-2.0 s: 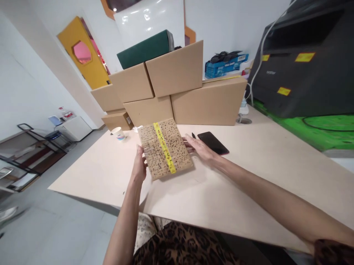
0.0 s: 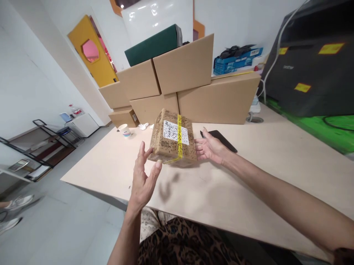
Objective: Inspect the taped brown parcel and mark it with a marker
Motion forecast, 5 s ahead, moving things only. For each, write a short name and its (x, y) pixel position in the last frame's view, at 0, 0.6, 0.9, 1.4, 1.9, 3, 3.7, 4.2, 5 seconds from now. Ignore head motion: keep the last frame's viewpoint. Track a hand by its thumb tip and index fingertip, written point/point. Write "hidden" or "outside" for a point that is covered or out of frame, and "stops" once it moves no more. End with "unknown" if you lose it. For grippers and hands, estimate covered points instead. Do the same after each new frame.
brown parcel with yellow tape: (173, 139) (171, 143) (162, 143) (162, 139) (173, 140) (173, 134) (172, 143) (174, 147) (172, 156)
left hand: (160, 162)/(143, 142) (153, 160)/(135, 135) (155, 155)/(146, 141) (156, 163)/(137, 149) (154, 169)/(138, 148) (174, 156)/(154, 144) (162, 159)/(153, 142) (165, 168)/(148, 144) (153, 158)/(163, 149)
right hand: (204, 126)/(186, 142) (208, 117)/(189, 125) (189, 137)/(179, 141) (197, 131)/(185, 131) (199, 128)/(187, 127) (194, 137)/(194, 136) (192, 134)/(184, 132) (199, 130)/(185, 126) (188, 141)/(175, 141)

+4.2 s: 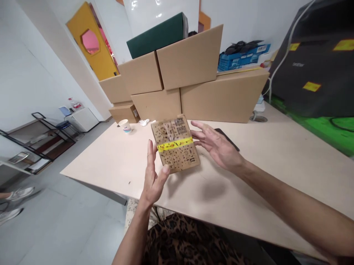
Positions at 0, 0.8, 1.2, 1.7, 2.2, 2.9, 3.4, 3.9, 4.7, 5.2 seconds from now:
brown parcel with yellow tape: (175, 144) (172, 153) (175, 149) (177, 147) (190, 154) (177, 153) (175, 139) (176, 146) (174, 145) (171, 150)
left hand: (166, 165)/(149, 140) (154, 155)/(164, 145) (149, 150)/(163, 153) (165, 159)/(177, 154) unknown
right hand: (203, 127)/(187, 122) (190, 138)/(177, 138) (192, 130)/(182, 132) (178, 157)/(188, 125) (205, 131)/(206, 116) (194, 143)/(190, 130) (194, 143)/(190, 126) (198, 130)/(184, 140) (196, 137)/(189, 139) (201, 134)/(197, 134)

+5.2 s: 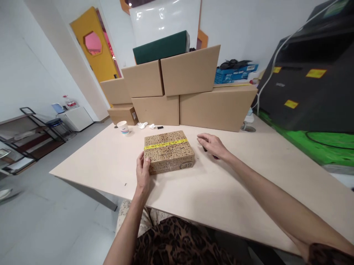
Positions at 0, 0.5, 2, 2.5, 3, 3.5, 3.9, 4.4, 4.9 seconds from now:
black marker: (205, 148) (200, 139) (133, 150) (92, 147) (93, 125) (119, 125) (116, 125) (109, 125) (115, 126)
left hand: (148, 157)/(145, 152) (147, 157)/(146, 152) (150, 158)/(149, 153) (152, 159)/(149, 153) (153, 161)/(149, 150) (155, 163)/(150, 152) stops
right hand: (198, 140)/(194, 139) (203, 144)/(202, 143) (184, 124)/(188, 126) (168, 135)/(177, 136) (164, 137)/(169, 143) (164, 143)/(170, 147) (167, 139)/(173, 145) (167, 139)/(172, 144) (171, 140)/(176, 145)

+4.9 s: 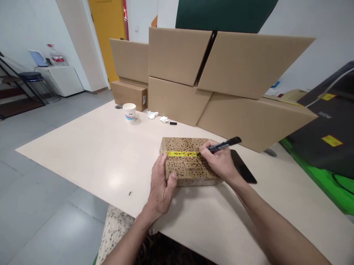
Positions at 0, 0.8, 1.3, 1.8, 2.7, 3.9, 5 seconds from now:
black marker: (220, 146) (269, 163) (228, 192) (243, 192) stops
black smartphone: (243, 167) (243, 167) (243, 167) (240, 166) (258, 190) (255, 192) (246, 162)
left hand: (173, 174)/(166, 155) (173, 172)/(166, 154) (172, 171)/(164, 152) (169, 168)/(158, 151) (206, 183)/(186, 157) (197, 183)/(178, 156) (185, 191)/(174, 170)
right hand: (201, 149)/(206, 157) (229, 142)/(230, 147) (227, 176)/(215, 165) (226, 165)/(243, 158) (214, 165)/(205, 147) (217, 174)/(206, 149) (241, 163)/(239, 161)

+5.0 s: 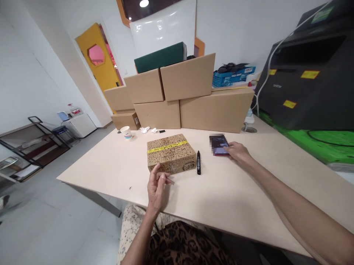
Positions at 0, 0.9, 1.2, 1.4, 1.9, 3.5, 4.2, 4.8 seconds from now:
brown parcel with yellow tape: (171, 154) (171, 154) (171, 154) (171, 154) (174, 150) (162, 138) (169, 147) (162, 155)
black marker: (199, 163) (199, 157) (211, 146) (204, 145) stops
left hand: (164, 174)/(159, 164) (163, 174)/(159, 165) (157, 175)/(154, 167) (147, 165)/(144, 159) (148, 166)/(149, 156) (143, 152)/(143, 147) unknown
right hand: (224, 148)/(224, 147) (200, 162)/(198, 155) (209, 147)/(210, 144) (195, 146)/(191, 149) (212, 134)/(198, 137) (190, 122)/(183, 121) (188, 128)/(182, 133) (188, 124)/(179, 127)

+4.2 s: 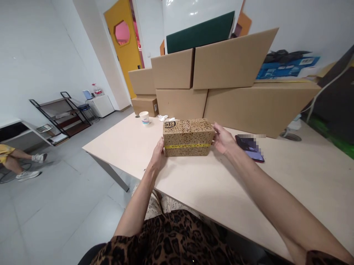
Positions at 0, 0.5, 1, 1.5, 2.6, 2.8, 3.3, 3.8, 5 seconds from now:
brown parcel with yellow tape: (188, 138) (180, 144) (191, 153) (188, 140) (193, 143) (188, 142) (189, 141) (182, 139) (193, 145)
right hand: (215, 120)/(205, 125) (222, 114)/(207, 117) (205, 129)/(209, 131) (212, 120)/(208, 122) (214, 121)/(210, 129) (209, 124)/(208, 130) (227, 118)/(213, 121) (210, 123)/(207, 117) (196, 152)/(195, 127)

